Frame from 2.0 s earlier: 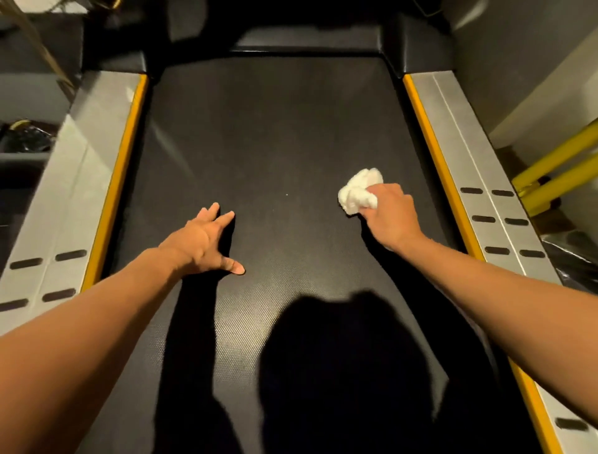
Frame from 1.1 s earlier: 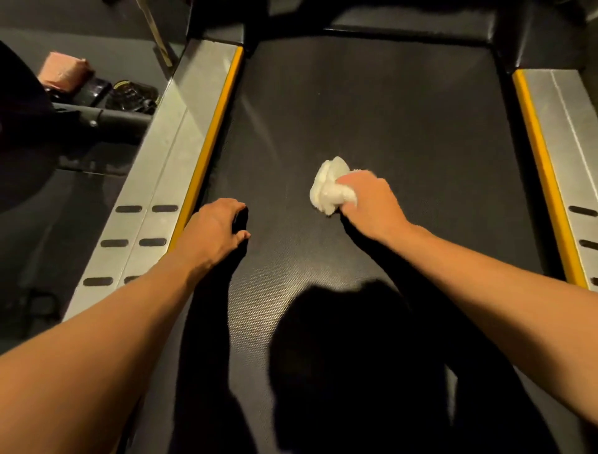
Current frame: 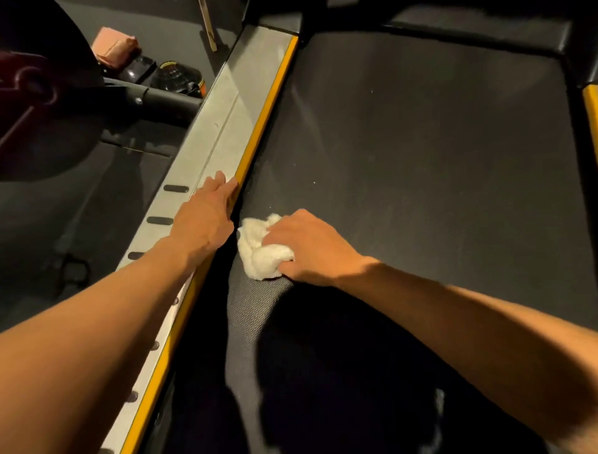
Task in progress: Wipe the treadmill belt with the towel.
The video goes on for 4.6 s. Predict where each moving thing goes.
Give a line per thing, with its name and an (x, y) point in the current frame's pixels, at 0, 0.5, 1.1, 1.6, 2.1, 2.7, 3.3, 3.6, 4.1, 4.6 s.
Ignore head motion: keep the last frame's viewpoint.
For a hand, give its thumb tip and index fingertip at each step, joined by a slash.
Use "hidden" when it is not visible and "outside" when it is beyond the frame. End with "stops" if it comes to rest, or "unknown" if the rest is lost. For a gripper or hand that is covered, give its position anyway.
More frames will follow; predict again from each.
white towel: (263, 247) (258, 236) (299, 266) (307, 282) (352, 253) (403, 251) (444, 239) (429, 291) (491, 260) (534, 267)
left hand: (222, 215)/(231, 172) (214, 212)/(233, 173) (244, 223)/(240, 181) (283, 263)/(277, 205) (278, 269)/(280, 215) (335, 275)/(331, 213) (356, 286)/(366, 210) (369, 293)/(385, 214) (383, 291)/(392, 216) (389, 287)/(395, 215)
right hand: (282, 262)/(283, 262) (280, 249)/(284, 252) (323, 290)/(315, 282) (328, 303)/(313, 296) (370, 275)/(361, 271) (421, 281)/(409, 277) (461, 264)/(442, 257) (454, 314)/(432, 292) (506, 287)/(485, 278) (547, 293)/(534, 276)

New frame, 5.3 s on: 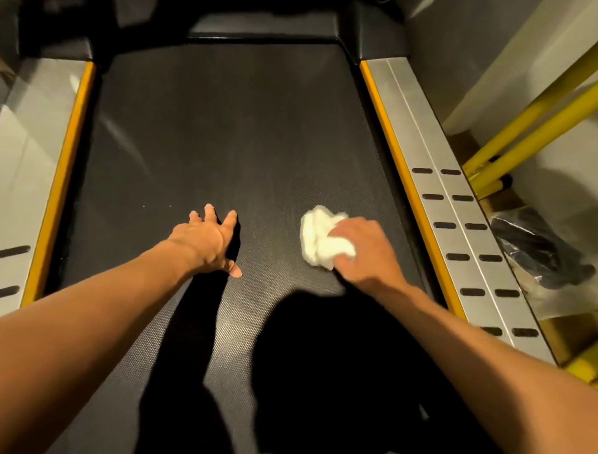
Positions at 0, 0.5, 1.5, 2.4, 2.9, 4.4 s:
white towel: (323, 237) (326, 206) (190, 251) (111, 227) (79, 284) (100, 317)
left hand: (242, 275)/(231, 208) (240, 275)/(231, 208) (115, 274)/(94, 234) (34, 259)/(49, 221) (5, 339)/(11, 317) (26, 334)/(11, 304)
right hand: (335, 256)/(329, 246) (341, 227)/(337, 213) (213, 268)/(195, 263) (140, 239)/(125, 241) (96, 296)/(94, 275) (117, 332)/(92, 319)

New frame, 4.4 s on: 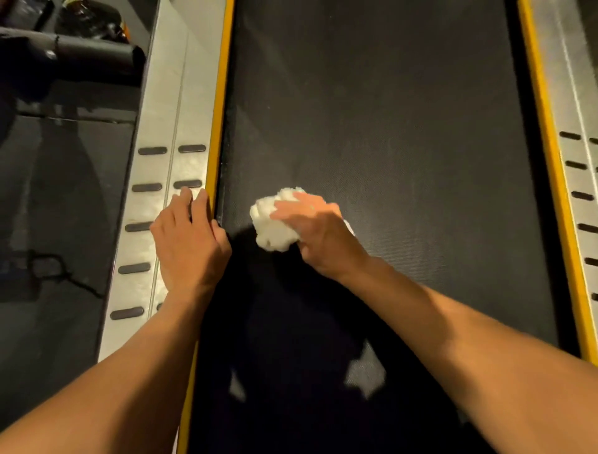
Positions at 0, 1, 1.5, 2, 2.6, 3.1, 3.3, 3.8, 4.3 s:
white towel: (279, 219) (304, 225) (317, 287) (357, 280) (416, 237) (432, 263) (424, 303) (453, 292) (488, 259)
left hand: (213, 222)/(199, 195) (214, 221)/(199, 198) (210, 221)/(196, 199) (312, 251)/(304, 221) (325, 261)/(304, 232) (330, 266)/(307, 237) (327, 263)/(306, 233) (328, 265)/(306, 235) (328, 266)/(307, 240)
right hand: (295, 235)/(270, 220) (308, 245)/(299, 234) (340, 301)/(311, 293) (389, 293)/(359, 271) (435, 258)/(415, 245) (447, 289)/(427, 276) (444, 317)/(420, 310) (463, 309)/(443, 299) (506, 279)/(482, 260)

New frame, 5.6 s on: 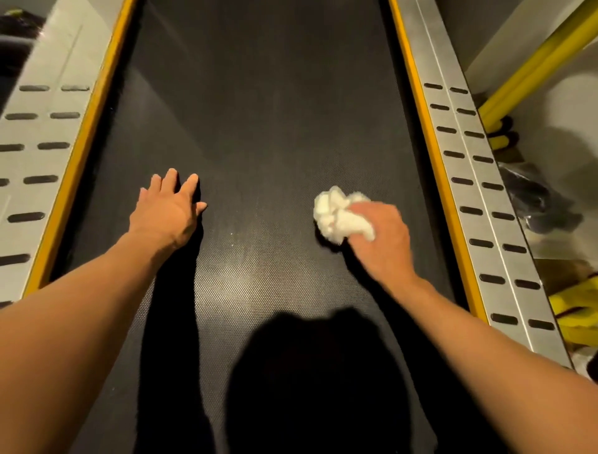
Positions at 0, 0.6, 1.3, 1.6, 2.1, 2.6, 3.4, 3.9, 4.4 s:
white towel: (340, 214) (300, 198) (179, 321) (207, 259) (174, 281) (155, 302) (114, 289) (128, 350) (131, 380)
left hand: (201, 202)/(190, 179) (176, 232)/(181, 194) (130, 216)/(154, 203) (116, 218)/(140, 203) (80, 258)/(71, 222) (35, 263)/(45, 220) (31, 263)/(44, 215) (32, 262)/(41, 215) (36, 261)/(48, 220)
right hand: (353, 226)/(342, 230) (313, 214)/(301, 216) (197, 326)/(180, 312) (219, 280)/(215, 279) (193, 307)/(173, 292) (164, 319)/(130, 315) (138, 311)/(103, 307) (153, 375)/(117, 373) (159, 400)/(128, 394)

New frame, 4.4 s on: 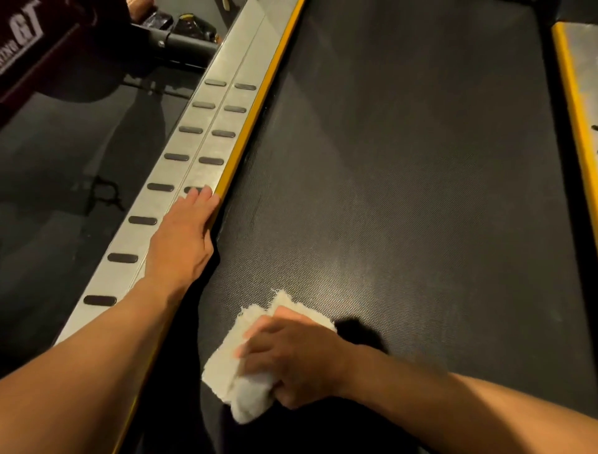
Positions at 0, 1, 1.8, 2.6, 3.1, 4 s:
white towel: (256, 357) (317, 284) (327, 346) (364, 300) (359, 350) (360, 321)
left hand: (201, 229)/(217, 197) (245, 264)/(265, 223) (261, 252)/(277, 222) (266, 255)/(273, 224) (290, 262)/(270, 231) (291, 263)/(271, 231)
right hand: (277, 384)/(253, 370) (333, 311)/(313, 285) (334, 351)/(322, 343) (365, 317)/(365, 277) (362, 336)/(354, 296) (364, 362)/(371, 329)

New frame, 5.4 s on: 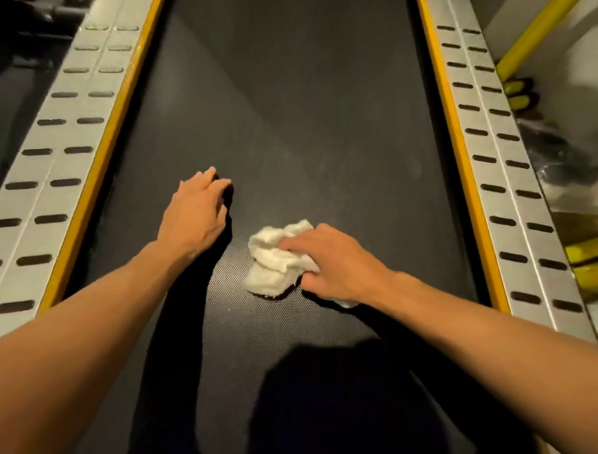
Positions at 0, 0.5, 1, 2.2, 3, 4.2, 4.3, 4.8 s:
white towel: (279, 258) (332, 197) (392, 163) (347, 322) (355, 255) (220, 375) (205, 329) (181, 319)
left hand: (218, 205)/(225, 185) (264, 217)/(260, 197) (266, 216)/(257, 204) (260, 247)/(267, 221) (161, 289)/(176, 249) (142, 297)/(161, 256) (121, 305)/(137, 260) (104, 326)/(113, 269)
right hand: (303, 276)/(280, 244) (349, 223)/(345, 186) (396, 187)/(399, 164) (369, 344)/(352, 311) (353, 293)/(353, 258) (245, 379)/(209, 389) (240, 336)/(201, 335) (219, 327)/(178, 319)

